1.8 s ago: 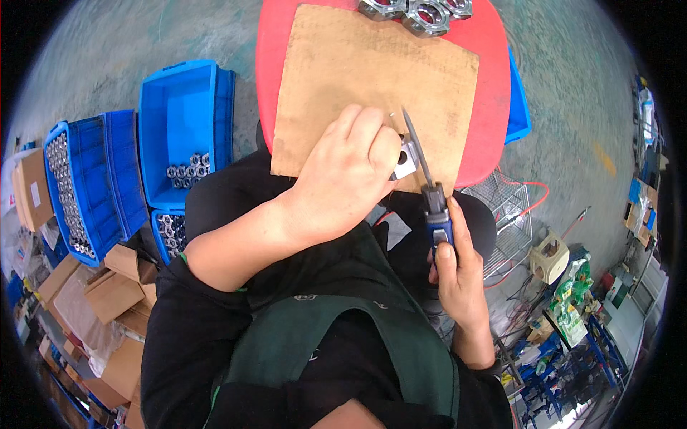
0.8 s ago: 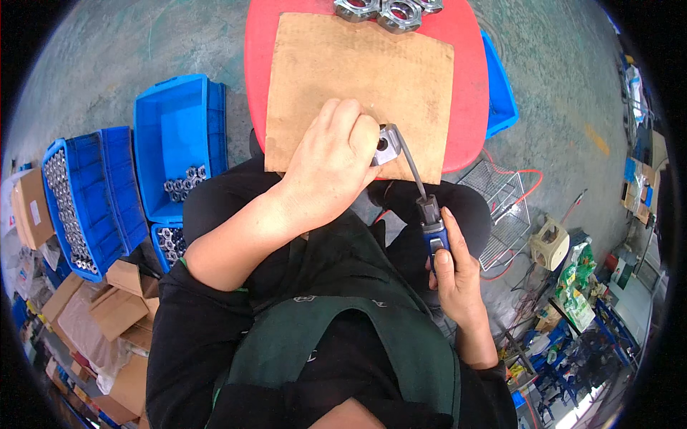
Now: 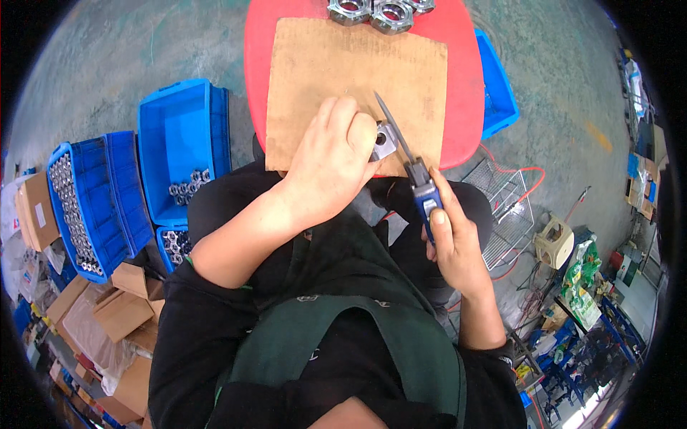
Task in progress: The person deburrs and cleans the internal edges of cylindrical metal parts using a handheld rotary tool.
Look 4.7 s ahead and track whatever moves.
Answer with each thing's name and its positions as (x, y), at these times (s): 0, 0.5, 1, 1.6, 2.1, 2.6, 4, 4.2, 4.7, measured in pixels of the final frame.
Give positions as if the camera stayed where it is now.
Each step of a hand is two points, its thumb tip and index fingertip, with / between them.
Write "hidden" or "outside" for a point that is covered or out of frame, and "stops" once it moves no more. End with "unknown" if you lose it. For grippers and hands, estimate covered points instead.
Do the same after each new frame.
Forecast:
hexagonal metal nut: (382, 140) (379, 136) (380, 137) (389, 138) (398, 140) (398, 144) (393, 146) (395, 140) (392, 138)
blue pneumatic file tool: (424, 188) (421, 183) (428, 207) (443, 221) (436, 229) (435, 206) (436, 223) (437, 204) (433, 209)
left hand: (373, 154)/(369, 133) (374, 150)/(369, 127) (376, 148)/(366, 126) (385, 148)/(376, 124) (387, 154)/(382, 133) (385, 157)/(381, 138) (383, 161)/(378, 142) (386, 154)/(382, 135) (382, 150)/(377, 132)
right hand: (436, 213)/(433, 174) (432, 204)/(433, 166) (432, 230)/(437, 191) (452, 244)/(456, 207) (438, 254)/(447, 216) (446, 223)/(445, 188) (444, 241)/(444, 205) (448, 219)/(446, 184) (438, 226)/(442, 190)

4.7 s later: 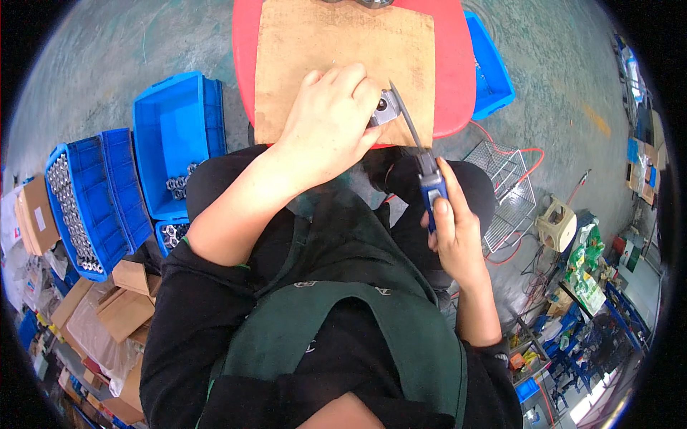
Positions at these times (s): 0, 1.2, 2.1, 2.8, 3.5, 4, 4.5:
blue pneumatic file tool: (432, 181) (438, 180) (446, 176) (440, 195) (447, 194) (430, 175) (430, 181)
left hand: (375, 121)/(368, 101) (389, 124)/(381, 103) (389, 121)/(374, 103) (382, 129)/(379, 104) (386, 114)/(375, 90) (381, 127)/(376, 102) (380, 127)/(377, 103)
right hand: (438, 198)/(439, 162) (444, 202)/(448, 165) (454, 200)/(453, 165) (444, 217)/(448, 179) (458, 220)/(460, 184) (442, 194)/(441, 161) (440, 200)/(442, 168)

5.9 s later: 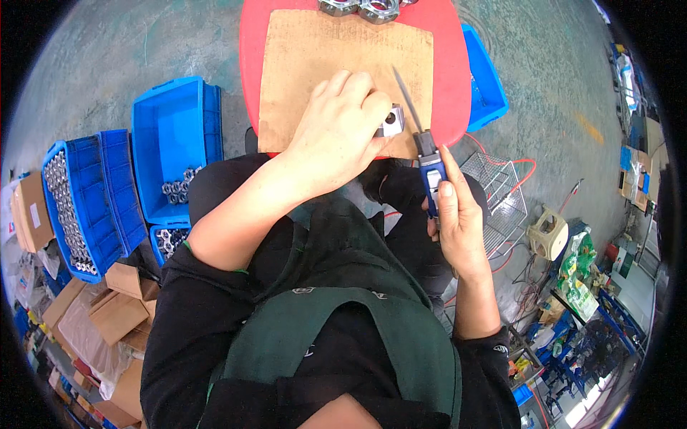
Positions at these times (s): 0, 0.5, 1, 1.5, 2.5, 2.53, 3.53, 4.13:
blue pneumatic file tool: (430, 163) (441, 210) (429, 175) (431, 174) (444, 207) (443, 207) (431, 171) (445, 203)
left hand: (382, 131)/(378, 108) (394, 132)/(380, 107) (389, 138)/(387, 116) (391, 138)/(390, 115) (388, 140)/(378, 113) (386, 140)/(379, 113) (388, 138)/(388, 117) (392, 136)/(380, 112)
right hand: (444, 182)/(441, 150) (448, 233)/(452, 198) (442, 195)/(438, 164) (443, 194)/(442, 162) (454, 232)/(457, 197) (453, 232)/(455, 197) (444, 189)/(439, 160) (456, 227)/(457, 192)

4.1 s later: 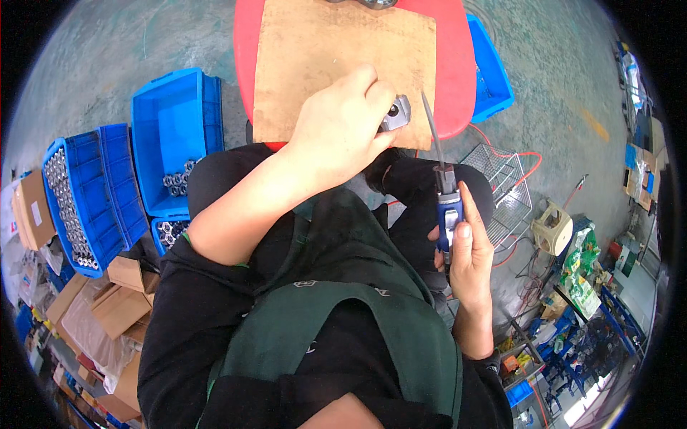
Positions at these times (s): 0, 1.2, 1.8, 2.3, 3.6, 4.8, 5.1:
hexagonal metal nut: (395, 113) (398, 109) (399, 116) (398, 114) (399, 113) (398, 114) (433, 161)
blue pneumatic file tool: (448, 195) (452, 173) (436, 200) (451, 178) (451, 180) (447, 170) (476, 178)
left hand: (392, 126)/(380, 101) (391, 121)/(387, 101) (388, 131)/(385, 108) (386, 129)/(382, 106) (385, 124)/(390, 103) (389, 125)/(386, 104) (421, 178)/(438, 162)
right hand: (459, 220)/(460, 185) (462, 195)/(462, 161) (446, 219)/(446, 186) (461, 200)/(461, 167) (463, 201)/(461, 168) (458, 194)/(458, 162) (454, 212)/(482, 169)

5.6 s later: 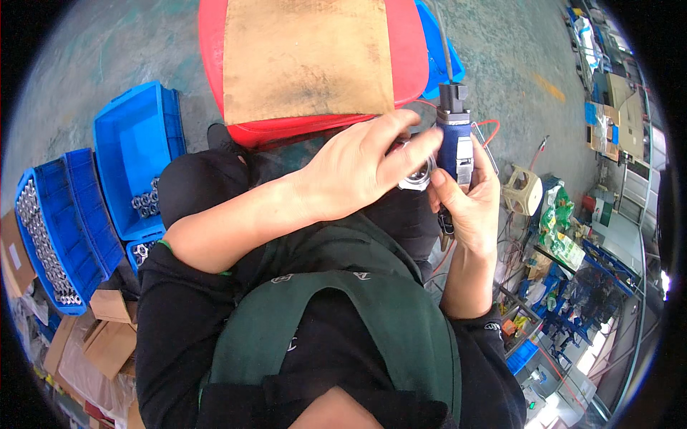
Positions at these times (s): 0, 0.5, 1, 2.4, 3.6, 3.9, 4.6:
hexagonal metal nut: (413, 164) (395, 129) (353, 82) stops
blue pneumatic file tool: (454, 129) (447, 118) (419, 163) (395, 129) (399, 138) (411, 130) (397, 119)
left hand: (401, 176)/(428, 135) (400, 157)/(404, 120) (350, 94)/(348, 65) (342, 99)/(346, 72) (345, 96)/(344, 71) (344, 94)/(340, 71) (349, 95)/(345, 68)
right hand: (429, 171)/(448, 124) (425, 165)/(455, 109) (431, 189)/(430, 153) (409, 155)/(409, 117) (414, 159)/(409, 124) (422, 150)/(419, 119) (411, 136)/(404, 105)

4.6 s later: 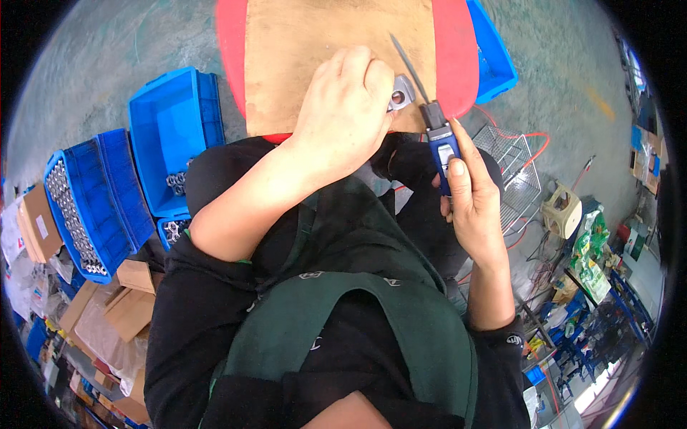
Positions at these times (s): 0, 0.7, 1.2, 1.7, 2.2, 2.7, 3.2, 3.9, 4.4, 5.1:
blue pneumatic file tool: (440, 137) (456, 200) (444, 152) (443, 146) (446, 152) (467, 183) (444, 171) (436, 143) (439, 156) (464, 193)
right hand: (452, 160)/(450, 121) (458, 230)/(470, 187) (457, 174)/(454, 139) (458, 167)/(455, 133) (457, 172)/(459, 137) (473, 210)/(479, 171) (452, 192)/(455, 157) (452, 166)/(449, 128) (450, 176)/(453, 141) (468, 218)/(478, 178)

